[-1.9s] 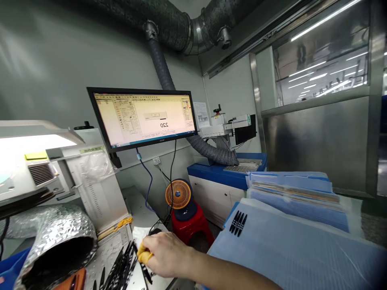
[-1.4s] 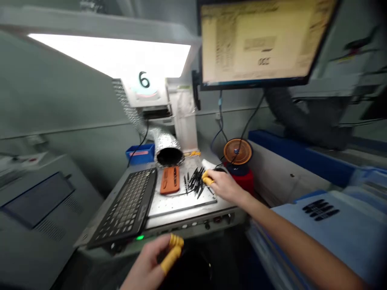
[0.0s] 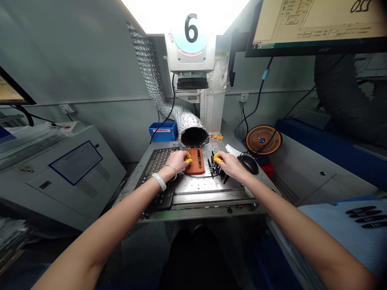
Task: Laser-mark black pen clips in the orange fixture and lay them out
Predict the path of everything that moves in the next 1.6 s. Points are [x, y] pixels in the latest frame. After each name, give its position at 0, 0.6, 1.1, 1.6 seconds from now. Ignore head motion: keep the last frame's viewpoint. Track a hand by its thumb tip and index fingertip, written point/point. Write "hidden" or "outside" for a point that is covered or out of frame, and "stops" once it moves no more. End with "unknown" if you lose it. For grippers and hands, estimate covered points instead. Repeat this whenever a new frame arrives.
black pen clip: hidden [213, 163] [200, 160] [199, 161]
left hand: [189, 161]/[188, 162] [200, 154]/[197, 155] [186, 154]/[183, 157] [176, 153]/[175, 155]
right hand: [218, 160]/[217, 162] [214, 158]/[213, 159] [202, 155]/[202, 156] [200, 157]/[200, 157]

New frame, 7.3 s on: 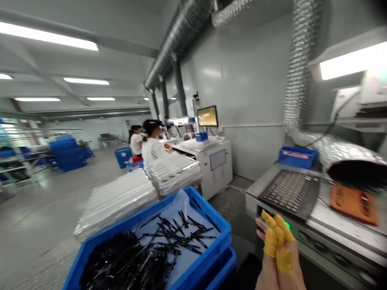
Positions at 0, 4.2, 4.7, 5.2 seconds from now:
left hand: [286, 278]/[276, 243] [297, 281]/[290, 281] [302, 272]/[303, 279] [295, 273]/[299, 286]
right hand: [291, 238]/[286, 214] outside outside [286, 284]/[282, 261]

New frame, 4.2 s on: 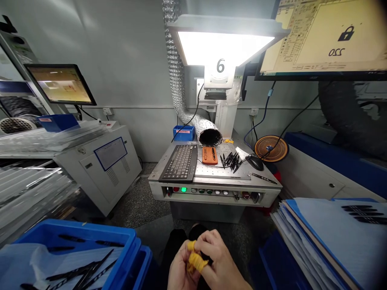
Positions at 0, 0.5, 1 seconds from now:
left hand: [194, 246]/[190, 253] [196, 234]/[197, 241] [191, 243]/[195, 251]
right hand: [198, 258]/[195, 260] [201, 261]/[198, 260] [186, 264]/[181, 246]

